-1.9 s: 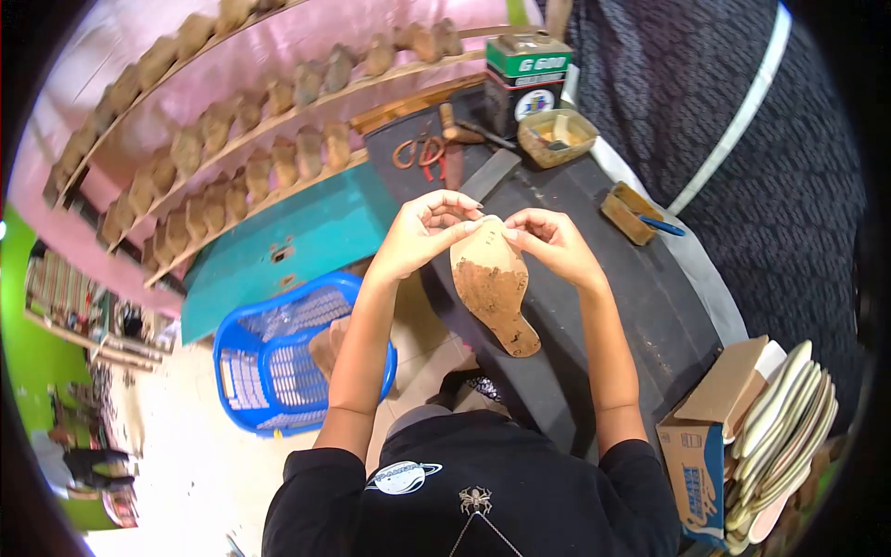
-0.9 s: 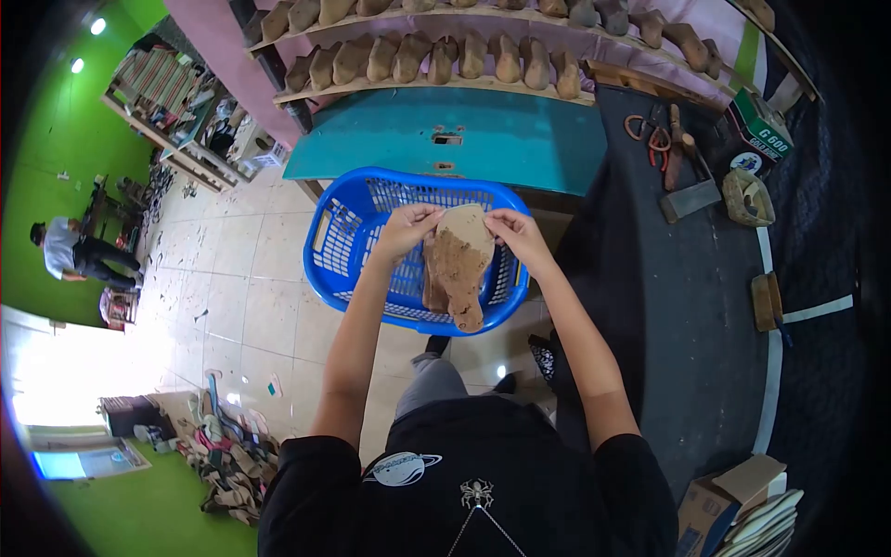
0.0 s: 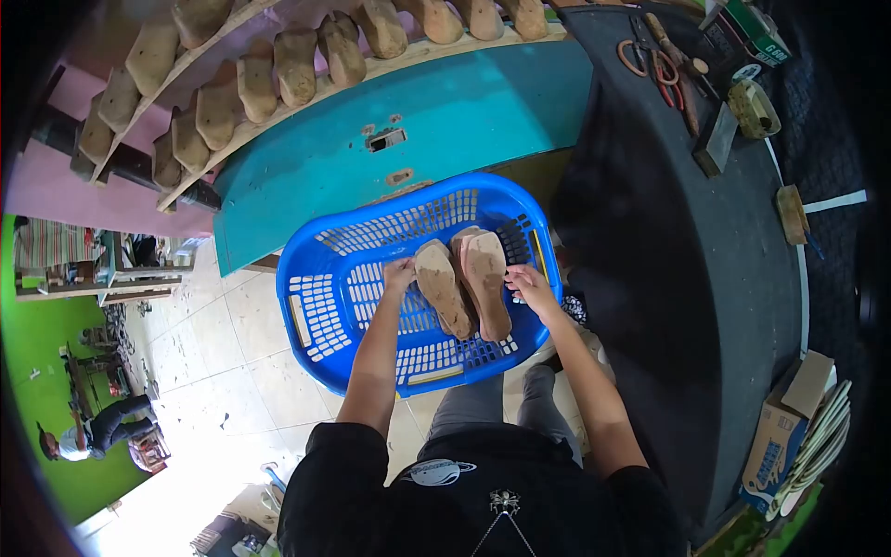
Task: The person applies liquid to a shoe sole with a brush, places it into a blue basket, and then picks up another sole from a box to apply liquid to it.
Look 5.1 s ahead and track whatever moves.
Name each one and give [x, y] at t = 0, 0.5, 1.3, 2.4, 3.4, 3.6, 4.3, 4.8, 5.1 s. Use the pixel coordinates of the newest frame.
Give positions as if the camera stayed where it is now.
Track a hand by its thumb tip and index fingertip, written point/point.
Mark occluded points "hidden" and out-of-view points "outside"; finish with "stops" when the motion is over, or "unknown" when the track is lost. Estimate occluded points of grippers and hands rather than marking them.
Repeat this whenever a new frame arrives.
tan shoe sole: [441, 288] [447, 286] [646, 343] hidden hidden hidden hidden hidden hidden
tan shoe sole: hidden hidden hidden hidden hidden hidden hidden [782, 270] [766, 261]
left hand: [414, 258]/[415, 258] [426, 254]/[420, 252] [785, 307]/[783, 301] unknown
right hand: [511, 273]/[507, 271] [517, 275]/[511, 271] [775, 358]/[774, 344] [797, 495]/[796, 495] unknown

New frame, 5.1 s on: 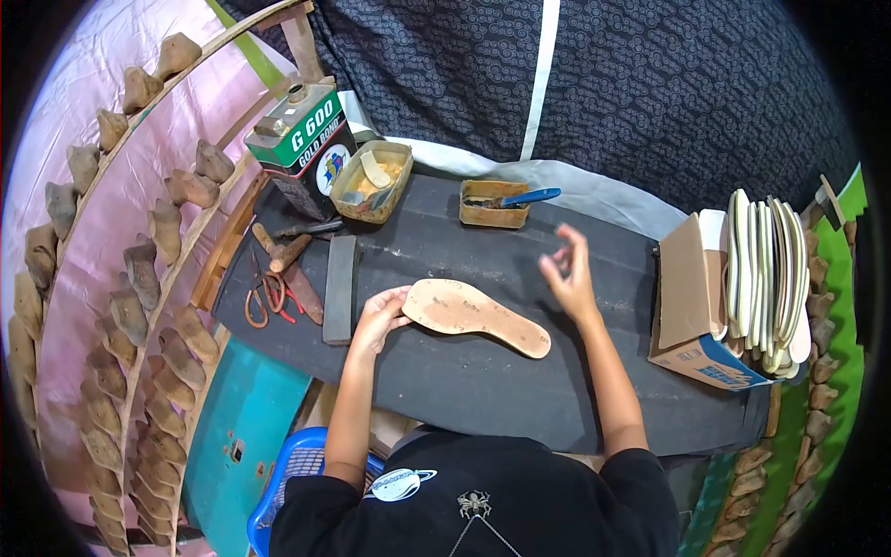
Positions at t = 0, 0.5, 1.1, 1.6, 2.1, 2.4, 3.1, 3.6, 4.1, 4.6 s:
blue-handled brush: [523, 199] [519, 196] [530, 189] [543, 196] [490, 302] [477, 324] [511, 331] [495, 328] [485, 319] [546, 324]
right hand: [542, 263]/[564, 228] [533, 183]/[535, 181] [555, 189]/[552, 182] [584, 198]/[574, 193] [531, 295]/[523, 287] [506, 325]/[503, 315] [540, 329]/[538, 319] [520, 325]/[519, 316] [513, 318]/[512, 308] [581, 311]/[576, 308]

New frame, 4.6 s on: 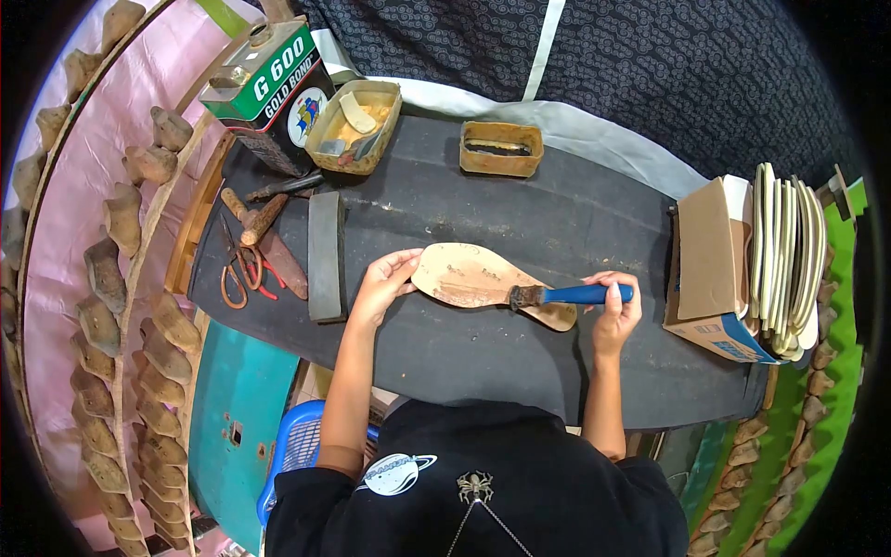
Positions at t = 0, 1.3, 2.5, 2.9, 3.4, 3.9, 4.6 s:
blue-handled brush: [569, 295] [533, 279] [539, 259] [558, 269] [521, 255] [574, 256] [562, 257]
right hand: [613, 285]/[606, 280] [576, 273]/[569, 269] [586, 252]/[577, 247] [600, 258]/[593, 256] [565, 248]/[555, 243] [613, 233]/[603, 234] [573, 214]/[573, 225]

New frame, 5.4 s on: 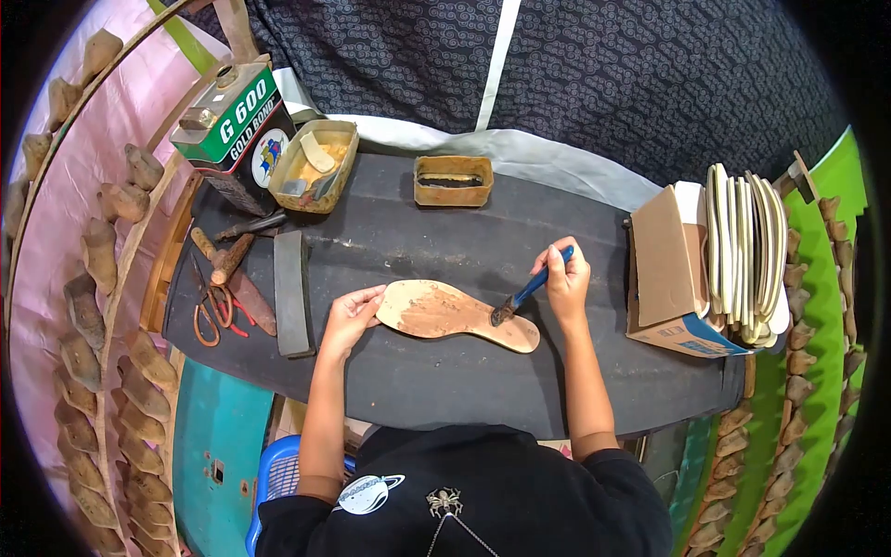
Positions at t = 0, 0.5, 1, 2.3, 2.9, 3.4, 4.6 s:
tan shoe sole: [458, 313] [457, 314] [441, 303] [434, 294] stops
blue-handled brush: [532, 285] [549, 298] [526, 202] [499, 298] [521, 326] [529, 327] [519, 313]
left hand: [381, 296]/[385, 288] [381, 297]/[384, 288] [358, 284]/[361, 275] [352, 280]/[353, 272] stops
right hand: [551, 247]/[547, 257] [569, 265]/[567, 275] [570, 196]/[563, 192] [537, 292]/[531, 282] [540, 313]/[539, 308] [546, 310]/[545, 310] [546, 299]/[542, 300]

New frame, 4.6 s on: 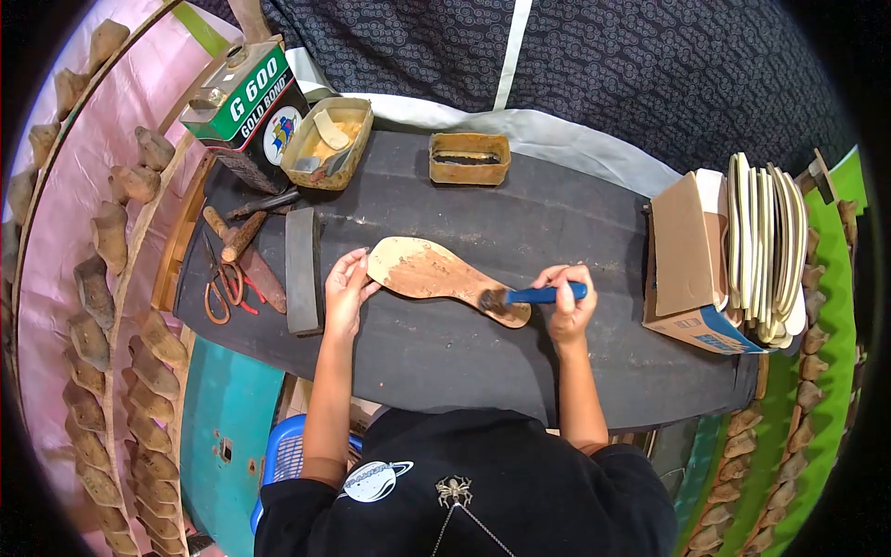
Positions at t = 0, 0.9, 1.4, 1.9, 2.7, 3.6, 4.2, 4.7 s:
blue-handled brush: [533, 295] [558, 299] [566, 297] [557, 289] [567, 317] [560, 320] [560, 319] [538, 328]
right hand: [561, 281]/[557, 282] [595, 280]/[585, 284] [601, 276]/[592, 279] [588, 277]/[585, 280] [580, 298]/[587, 310] [569, 306]/[577, 318] [572, 295]/[579, 311] [553, 330]/[563, 323]

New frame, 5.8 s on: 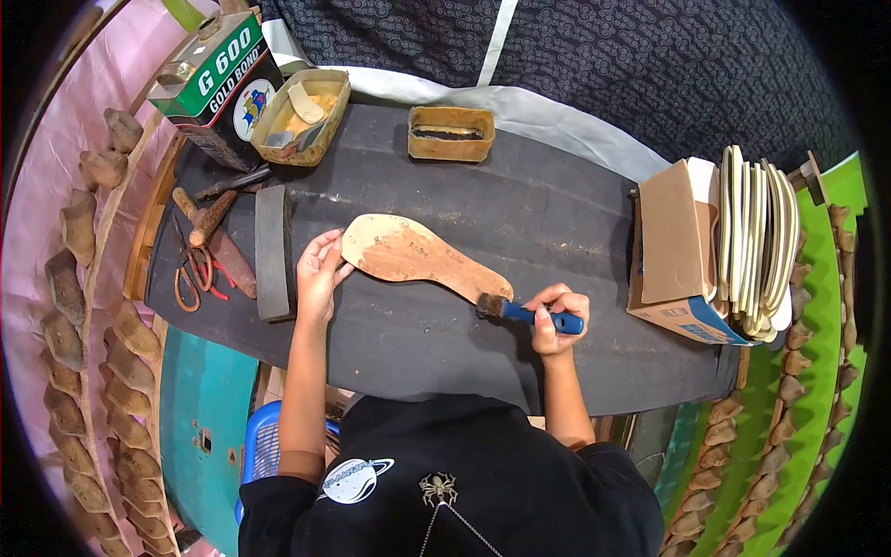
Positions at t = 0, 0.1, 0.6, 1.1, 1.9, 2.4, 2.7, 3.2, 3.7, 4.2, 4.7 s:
tan shoe sole: [426, 256] [427, 256] [427, 256] [427, 256] [428, 257] [428, 256] [430, 258] [427, 255] [415, 255] [395, 311] [376, 453]
blue-handled brush: [529, 315] [538, 316] [545, 310] [556, 298] [564, 290] [569, 255] [541, 152] [487, 123] [493, 128] stops
left hand: [338, 241]/[339, 234] [338, 241]/[339, 234] [338, 241]/[341, 234] [338, 240]/[341, 234] [338, 241]/[341, 235] [339, 241]/[341, 234] [338, 242]/[340, 235] [337, 241]/[337, 233] [321, 242]/[321, 229] [283, 279]/[279, 260] [280, 467]/[271, 443]
right hand: [540, 308]/[557, 305] [549, 307]/[566, 305] [557, 304]/[574, 295] [576, 288]/[590, 282] [581, 278]/[595, 274] [602, 242]/[613, 242] [588, 160]/[583, 156] [512, 110]/[514, 108] [554, 117]/[574, 107] [384, 205]/[373, 211] [316, 425]/[309, 414]

